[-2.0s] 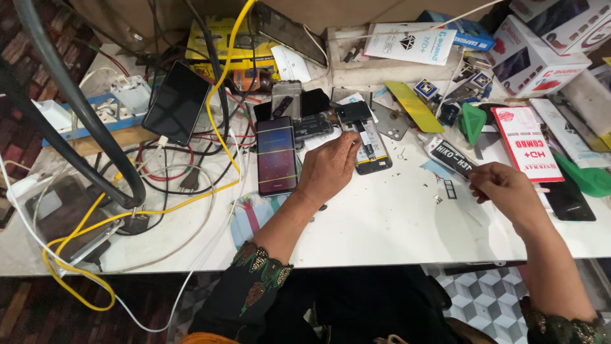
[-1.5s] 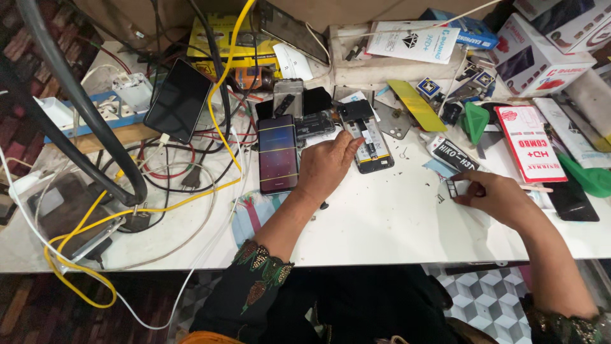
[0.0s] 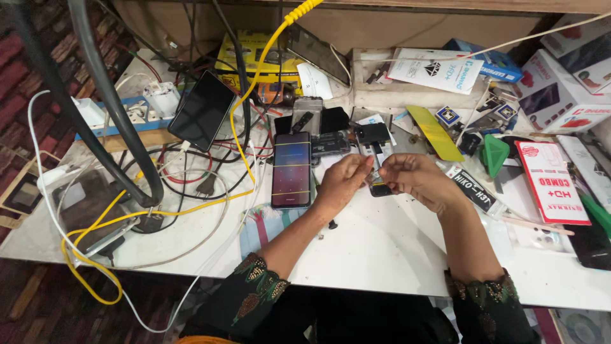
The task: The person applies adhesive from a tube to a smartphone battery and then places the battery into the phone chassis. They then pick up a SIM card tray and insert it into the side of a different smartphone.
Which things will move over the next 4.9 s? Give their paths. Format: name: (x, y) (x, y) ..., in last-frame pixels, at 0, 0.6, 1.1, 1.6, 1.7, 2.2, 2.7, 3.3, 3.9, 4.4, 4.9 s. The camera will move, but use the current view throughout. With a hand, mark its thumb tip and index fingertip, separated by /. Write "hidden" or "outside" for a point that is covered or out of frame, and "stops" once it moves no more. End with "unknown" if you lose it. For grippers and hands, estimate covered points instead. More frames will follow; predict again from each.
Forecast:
small SIM card tray: (376, 172) (385, 171) (383, 172) (381, 171) (382, 171) (384, 171) (383, 171) (383, 172) (388, 171) stops
left hand: (370, 163)/(371, 163) (369, 164)/(373, 162) (368, 166)/(375, 162) (369, 165)/(375, 162) (369, 165)/(375, 162) (369, 165)/(376, 161) (370, 166)/(376, 159) (372, 166)/(376, 154) (367, 162)/(371, 144) stops
right hand: (384, 175)/(382, 174) (404, 163)/(399, 153) (400, 161)/(393, 154) (404, 161)/(393, 155) (403, 161)/(394, 156) (399, 161)/(396, 158) (400, 162)/(396, 159) (398, 165)/(394, 161) (403, 160)/(401, 156) (409, 163)/(406, 156) (405, 166)/(404, 158)

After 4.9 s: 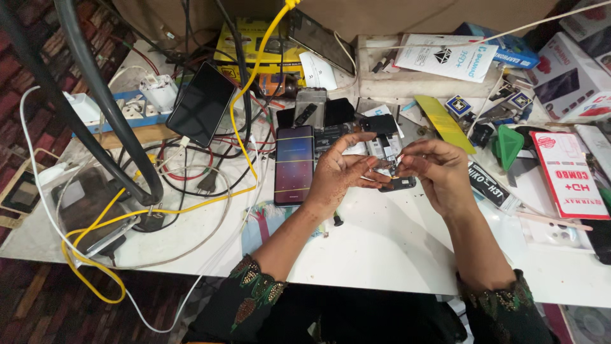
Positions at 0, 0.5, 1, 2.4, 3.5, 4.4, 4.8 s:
small SIM card tray: (393, 166) (395, 166) (396, 167) (391, 163) (378, 163) stops
right hand: (409, 160)/(408, 152) (414, 158)/(412, 151) (412, 160)/(408, 154) (405, 158)/(405, 154) (388, 161)/(383, 153) stops

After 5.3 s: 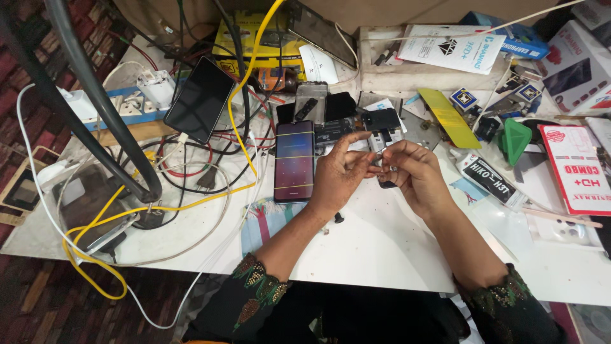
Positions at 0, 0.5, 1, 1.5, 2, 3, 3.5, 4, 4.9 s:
small SIM card tray: (377, 160) (373, 160) (372, 160) (370, 163) (370, 163) (375, 171) (367, 162) (362, 163) (357, 178)
left hand: (370, 156)/(370, 134) (373, 157)/(370, 155) (369, 154)/(372, 150) (369, 157)/(369, 156) (368, 155)/(369, 155) (374, 168)/(376, 170) (361, 148)/(365, 149) (362, 157)/(363, 148) (357, 193)/(354, 173)
right hand: (392, 155)/(387, 154) (381, 159)/(380, 158) (381, 160)/(379, 158) (386, 163)/(379, 159) (388, 165)/(381, 163) (385, 169)/(382, 169) (385, 171)/(379, 167) (370, 172)/(378, 168) (361, 192)/(364, 196)

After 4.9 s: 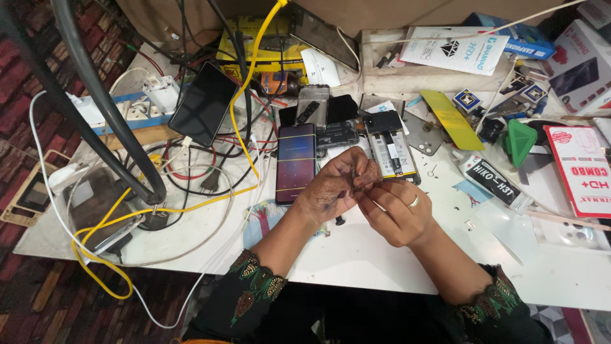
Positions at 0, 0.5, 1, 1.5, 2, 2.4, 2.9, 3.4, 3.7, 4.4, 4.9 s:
small SIM card tray: (357, 179) (356, 177) (357, 168) (357, 156) (357, 158) (360, 154) (369, 152) stops
left hand: (357, 194)/(354, 174) (350, 185)/(361, 166) (355, 182)/(358, 161) (350, 143)/(349, 149) (349, 147)/(348, 152) (340, 144)/(347, 144) (361, 148)/(353, 131) (339, 136)/(339, 137) (334, 135)/(342, 137) (299, 141)/(283, 137) (298, 166)/(279, 165)
right hand: (362, 193)/(364, 196) (364, 189)/(363, 198) (367, 184)/(370, 185) (372, 164)/(370, 159) (368, 166)/(367, 160) (375, 165)/(372, 159) (386, 162)/(381, 155) stops

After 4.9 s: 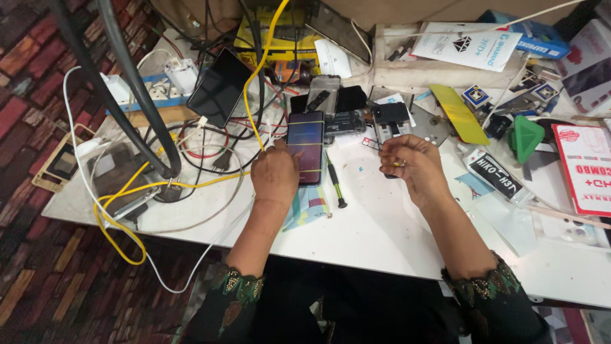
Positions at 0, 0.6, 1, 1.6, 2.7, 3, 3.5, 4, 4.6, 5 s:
small SIM card tray: (371, 144) (369, 144) (369, 144) (391, 135) (398, 128) (399, 129) (398, 136) (390, 140) (400, 134) (408, 138)
blue smartphone with yellow rubber bands: (305, 148) (307, 145) (312, 141) (302, 130) (332, 153) (361, 159) (344, 132) (336, 125) (344, 139) (347, 140)
left hand: (300, 154)/(282, 152) (303, 149)/(295, 151) (311, 155)/(302, 139) (290, 142)/(274, 129) (303, 117)/(314, 119) (340, 132)/(343, 125) (340, 106)/(352, 110) (329, 104)/(340, 100) (335, 116)/(347, 120) (334, 123)/(344, 122)
right hand: (392, 152)/(387, 147) (389, 152)/(386, 146) (390, 151)/(385, 145) (406, 142)/(401, 138) (417, 135)/(412, 133) (418, 135)/(414, 133) (414, 140)/(409, 135) (407, 143)/(403, 138) (419, 143)/(414, 136) (428, 143)/(424, 139)

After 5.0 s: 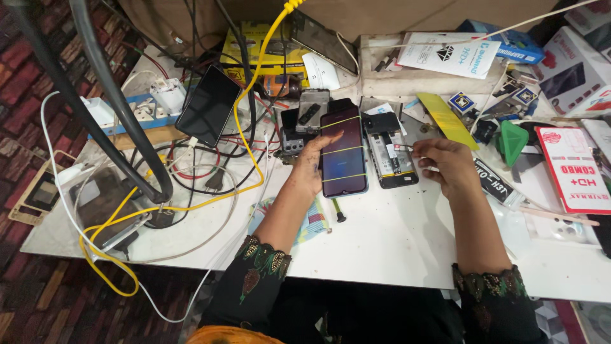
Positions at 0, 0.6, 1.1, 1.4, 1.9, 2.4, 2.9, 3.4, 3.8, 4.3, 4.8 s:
blue smartphone with yellow rubber bands: (344, 153) (345, 154) (346, 155) (346, 154) (340, 147) (335, 144) (333, 143) stops
left hand: (330, 136)/(339, 135) (330, 133)/(341, 132) (332, 130)/(345, 134) (333, 133)/(344, 133) (336, 132)/(339, 129) (336, 131)/(337, 123) (336, 128)/(336, 122) (334, 128)/(334, 122) (331, 129)/(332, 121) stops
right hand: (422, 152)/(418, 148) (418, 154)/(413, 150) (417, 154)/(413, 148) (419, 153)/(414, 147) (417, 147)/(415, 140) (346, 200)/(361, 168) (356, 195)/(359, 171) (357, 195)/(361, 180) (357, 195)/(364, 169) (357, 192)/(363, 179) (359, 193)/(361, 175)

